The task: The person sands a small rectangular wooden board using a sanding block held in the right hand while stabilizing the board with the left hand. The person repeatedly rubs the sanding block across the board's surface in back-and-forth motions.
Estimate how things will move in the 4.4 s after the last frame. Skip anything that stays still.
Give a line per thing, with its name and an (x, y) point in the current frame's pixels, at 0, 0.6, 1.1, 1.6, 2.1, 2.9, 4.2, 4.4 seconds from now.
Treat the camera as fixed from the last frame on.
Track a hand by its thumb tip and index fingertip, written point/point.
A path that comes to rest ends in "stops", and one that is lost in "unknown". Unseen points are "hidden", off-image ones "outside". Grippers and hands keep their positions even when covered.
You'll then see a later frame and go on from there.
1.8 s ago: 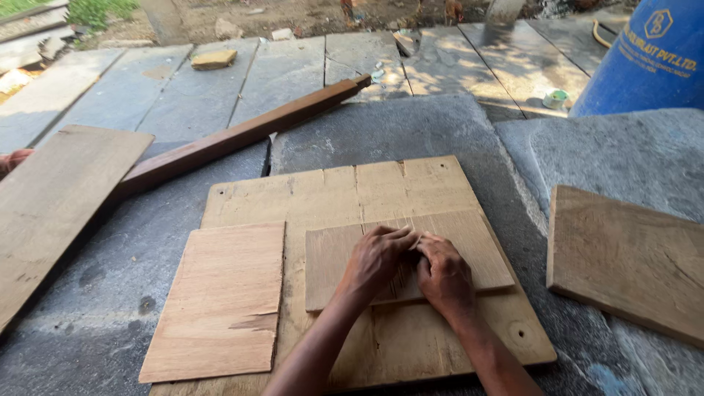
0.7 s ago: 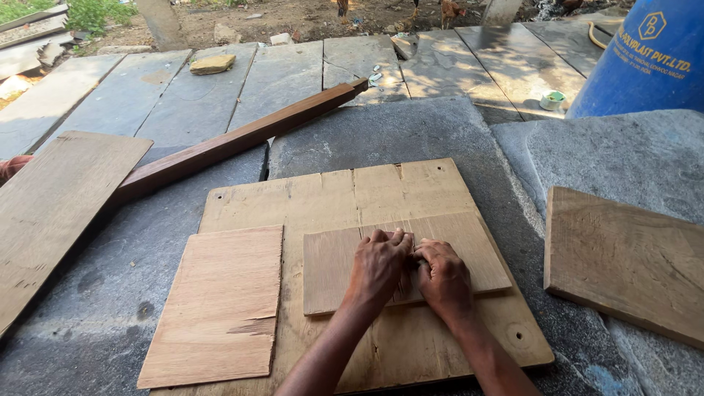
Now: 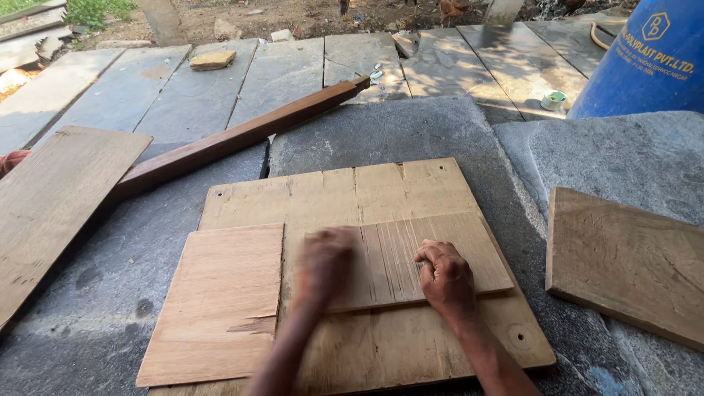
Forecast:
left hand: (337, 248)/(342, 233) (315, 255)/(323, 234) (359, 261)/(377, 251) (342, 244)/(352, 225) (398, 252)/(403, 246) (387, 240)/(396, 228) (390, 285)/(416, 269) (385, 269)/(403, 248)
right hand: (433, 261)/(422, 257) (432, 258)/(421, 255) (430, 257)/(420, 255) (431, 260)/(421, 256) (438, 255)/(427, 248) (447, 251)/(437, 242) stops

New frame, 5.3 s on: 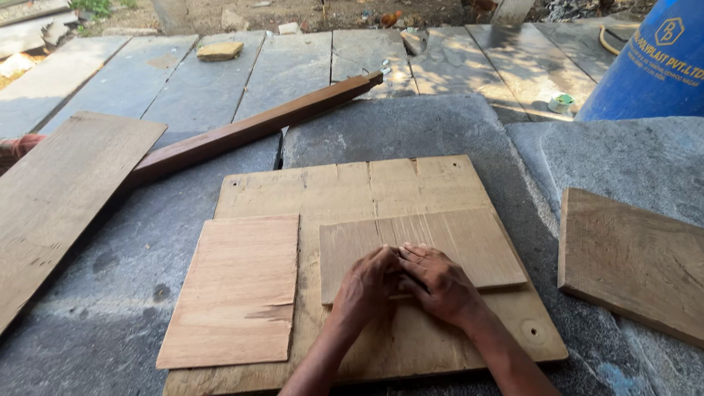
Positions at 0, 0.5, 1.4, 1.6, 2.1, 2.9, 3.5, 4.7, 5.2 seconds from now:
small reddish sanding block: (396, 275) (406, 266) (396, 280) (426, 281) (407, 288) (465, 255) (458, 236) (401, 235) (434, 217)
left hand: (400, 278)/(395, 264) (349, 259)/(335, 231) (342, 275)/(344, 267) (340, 276)/(343, 268) (340, 274)/(354, 261) (378, 306)/(371, 268) stops
right hand: (404, 282)/(396, 257) (426, 267)/(409, 259) (404, 296)/(393, 275) (434, 293)/(419, 274) (421, 302)/(409, 290) (471, 263)/(458, 256) (469, 247)/(453, 240) (413, 243)/(394, 238) (430, 217)/(418, 209)

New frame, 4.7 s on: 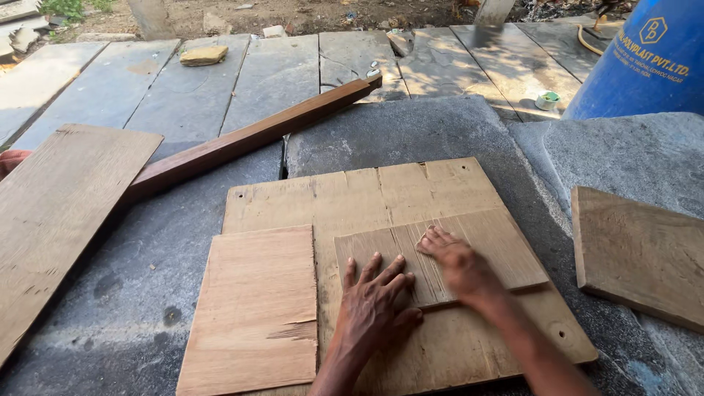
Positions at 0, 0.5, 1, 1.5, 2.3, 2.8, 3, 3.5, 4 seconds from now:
small reddish sanding block: (430, 240) (464, 220) (393, 241) (383, 241) (371, 234) (348, 237) (342, 243) (334, 244) (347, 243)
left hand: (422, 313)/(409, 276) (420, 314)/(408, 277) (414, 306)/(390, 273) (349, 283)/(348, 245) (332, 283)/(331, 241) (343, 277)/(312, 239) (342, 277)/(311, 238) (338, 274)/(310, 238) (343, 286)/(324, 241)
right hand: (445, 248)/(423, 243) (460, 220)/(446, 212) (417, 241)/(396, 235) (396, 234)/(377, 233) (366, 246)/(364, 250) (356, 243)/(344, 250) (352, 250)/(334, 247) (341, 253)/(324, 250) (366, 246)/(345, 252)

